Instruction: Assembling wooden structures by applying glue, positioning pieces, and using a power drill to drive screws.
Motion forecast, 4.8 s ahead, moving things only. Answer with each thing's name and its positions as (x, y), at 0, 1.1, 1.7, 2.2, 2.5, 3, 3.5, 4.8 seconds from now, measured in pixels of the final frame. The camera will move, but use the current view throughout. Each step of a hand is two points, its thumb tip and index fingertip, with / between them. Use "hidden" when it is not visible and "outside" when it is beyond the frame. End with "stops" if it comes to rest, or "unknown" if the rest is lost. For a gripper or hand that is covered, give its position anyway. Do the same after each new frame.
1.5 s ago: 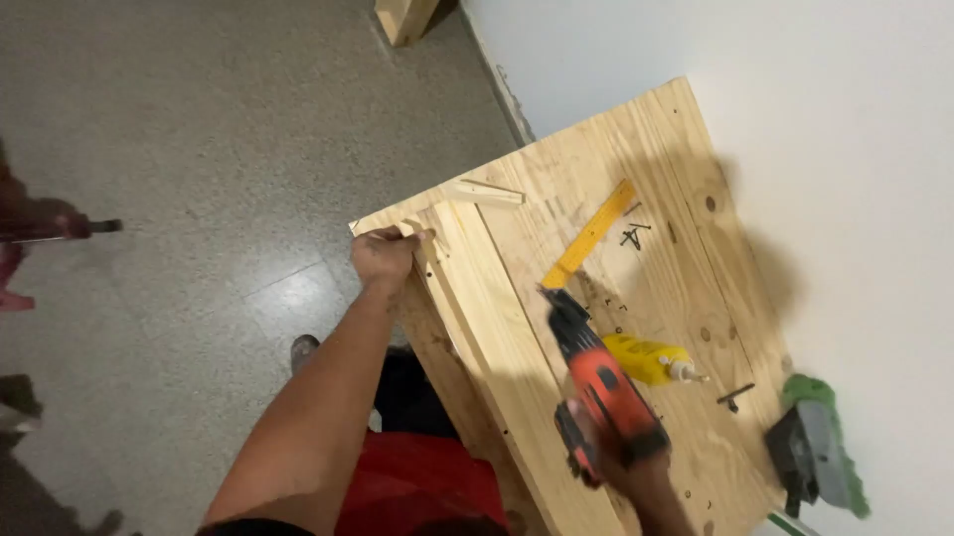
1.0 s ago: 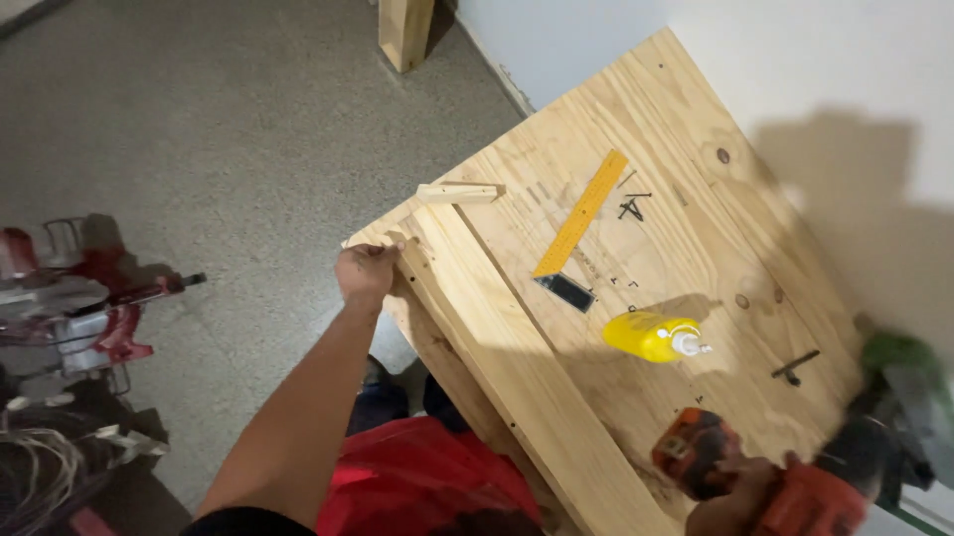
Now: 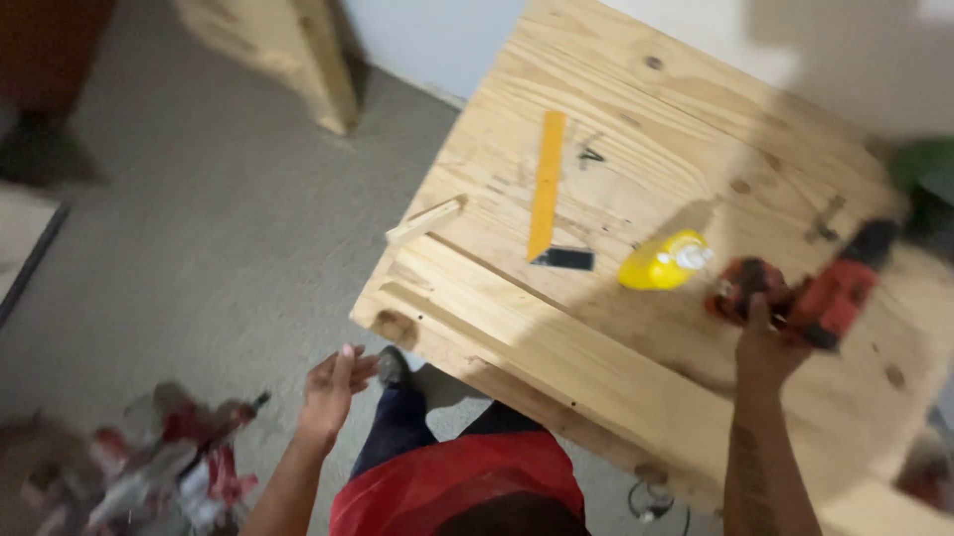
short mitered wooden strip: (423, 222) (423, 222) (423, 222) (423, 222) (423, 222) (423, 222) (423, 222) (401, 210)
left hand: (345, 347)/(365, 349) (343, 313)/(351, 289) (375, 313)/(410, 296) (367, 311)/(405, 302) (363, 308)/(402, 301) (360, 305)/(398, 299) (351, 296)/(387, 292) (398, 203)/(414, 229)
right hand: (763, 295)/(801, 284) (579, 435)/(617, 429) (500, 402)/(524, 399) (425, 362)/(449, 353) (391, 349)/(408, 334) (349, 336)/(349, 316) (350, 347)/(356, 342) (353, 254)/(372, 300)

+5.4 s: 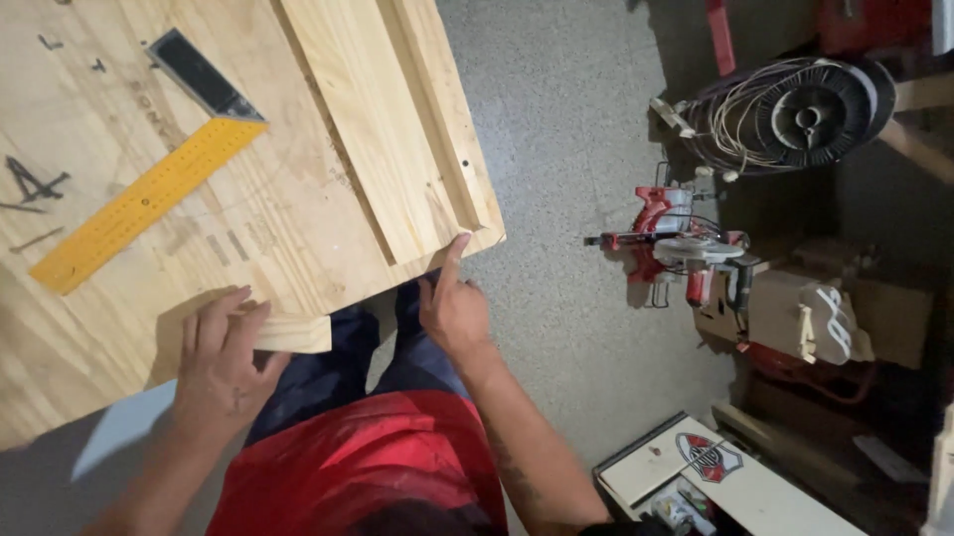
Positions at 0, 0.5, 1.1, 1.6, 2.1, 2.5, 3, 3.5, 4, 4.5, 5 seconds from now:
short mitered wooden strip: (277, 332) (260, 327) (288, 292) (339, 136) outside outside outside outside outside outside outside
left hand: (285, 341)/(265, 310) (269, 340)/(245, 305) (304, 309)/(280, 267) (376, 132)/(342, 106) outside outside outside outside outside outside outside
right hand: (422, 282)/(465, 239) (422, 299)/(441, 242) (420, 368)/(407, 333) (537, 129)/(524, 112) outside outside outside outside outside outside outside

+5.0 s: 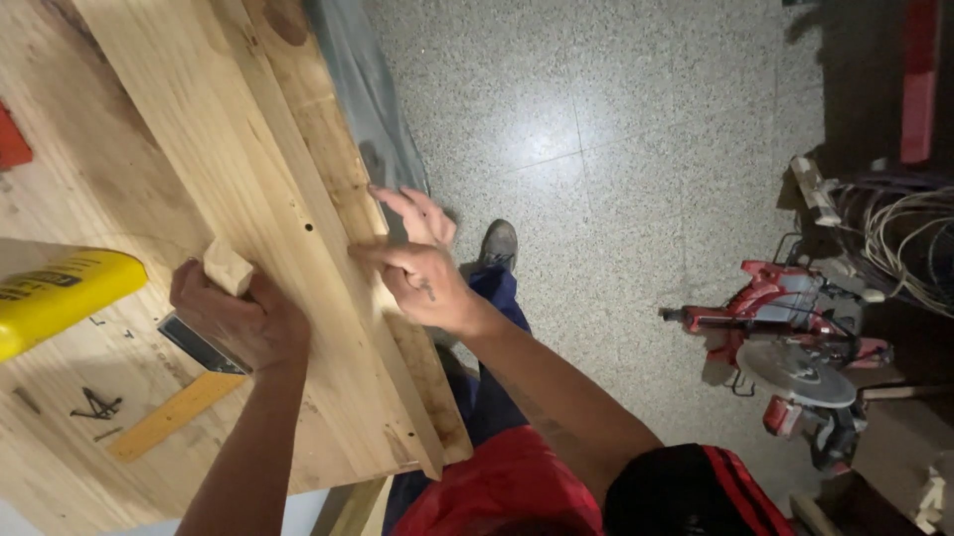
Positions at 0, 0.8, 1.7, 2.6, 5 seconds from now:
short mitered wooden strip: (228, 270) (229, 268) (245, 268) (269, 262) (250, 458)
left hand: (240, 267)/(203, 260) (254, 279)/(213, 271) (251, 296)/(208, 292) (275, 277)/(212, 280) (26, 404)/outside
right hand: (390, 261)/(352, 256) (442, 376)/(415, 392) outside/(392, 506) outside/(348, 493) unknown

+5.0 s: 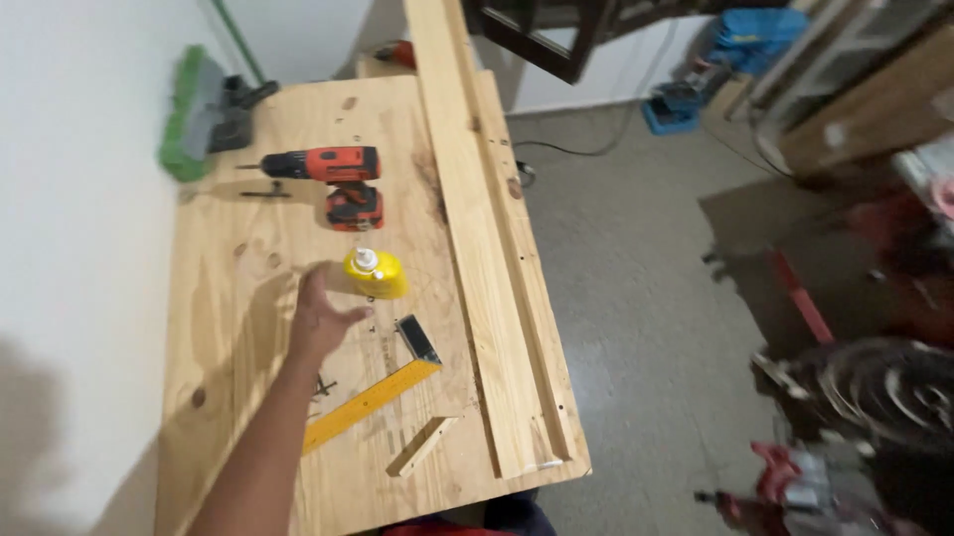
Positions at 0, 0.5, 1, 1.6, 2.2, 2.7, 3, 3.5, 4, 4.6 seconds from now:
yellow glue bottle: (376, 272) (420, 333) outside outside outside outside outside outside outside outside
left hand: (371, 315)/(329, 267) (418, 362)/(411, 328) (536, 528)/(521, 522) (599, 495)/(573, 515) (601, 492)/(577, 513) (596, 490)/(573, 510) (596, 490)/(573, 509) (582, 496)/(560, 513) (562, 499)/(542, 516) (542, 505)/(523, 525)

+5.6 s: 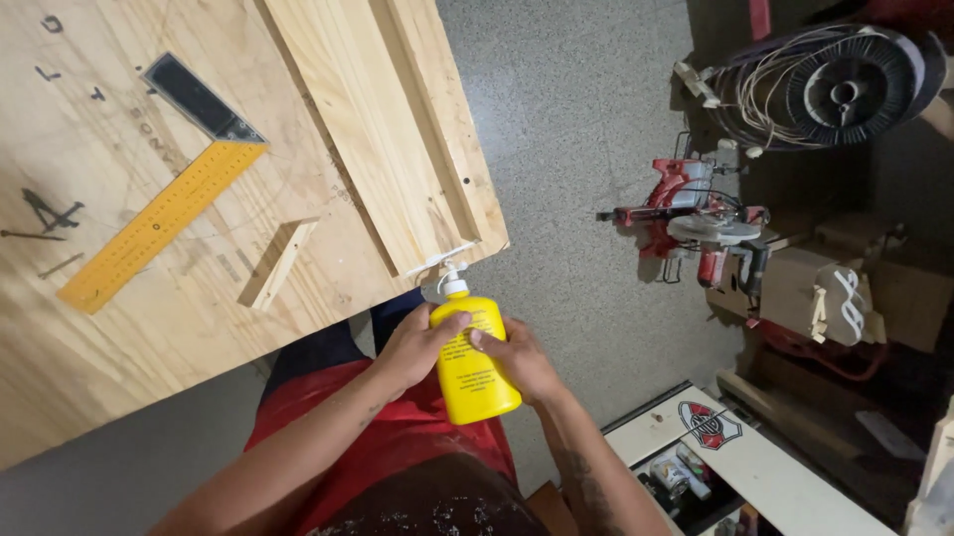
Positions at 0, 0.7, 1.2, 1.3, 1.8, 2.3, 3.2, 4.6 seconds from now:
yellow glue bottle: (473, 357) (201, 242) outside outside outside stops
short mitered wooden strip: (282, 265) (282, 265) (282, 265) (282, 265) (282, 265) (338, 291) (433, 260) (432, 259)
left hand: (483, 313)/(464, 325) (188, 278)/(140, 239) outside outside outside (317, 318)/(311, 310) (444, 285)/(428, 272) (427, 283)/(424, 270)
right hand: (460, 334)/(463, 335) (485, 348)/(481, 323) (428, 400)/(446, 360) (427, 395)/(441, 367) (377, 402)/(390, 378) (387, 380)/(393, 357) (456, 263)/(457, 255) (464, 263)/(463, 259)

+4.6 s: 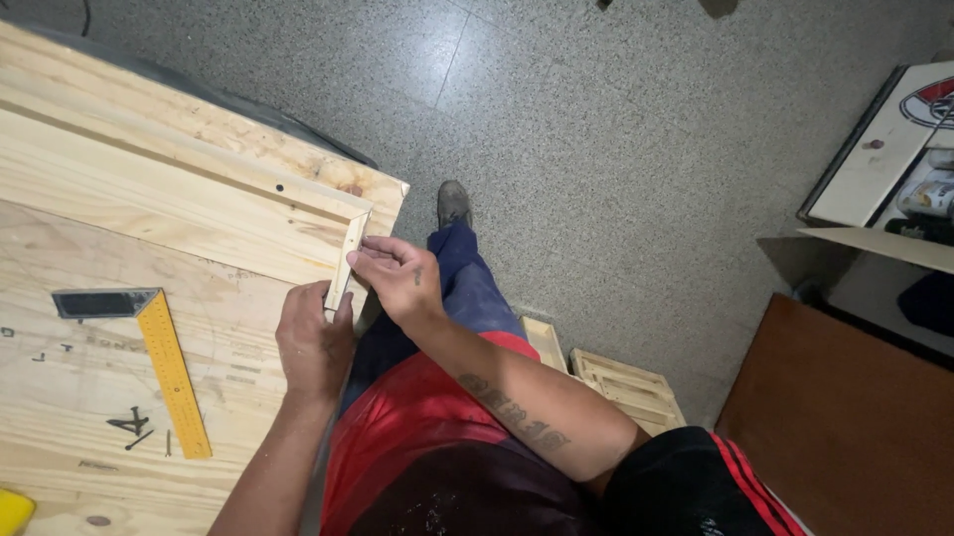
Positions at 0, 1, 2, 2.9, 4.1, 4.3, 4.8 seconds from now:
left hand: (350, 291)/(332, 286) (346, 242)/(347, 235) (336, 253)/(328, 241) (353, 367)/(365, 351) (331, 279)/(359, 274) (342, 279)/(361, 271) (372, 265)/(401, 261)
right hand: (348, 256)/(365, 242) (346, 254)/(364, 240) (356, 257)/(372, 242) (413, 90)/(415, 98) (217, 243)/(214, 248) (304, 308)/(294, 322) (355, 302)/(349, 331)

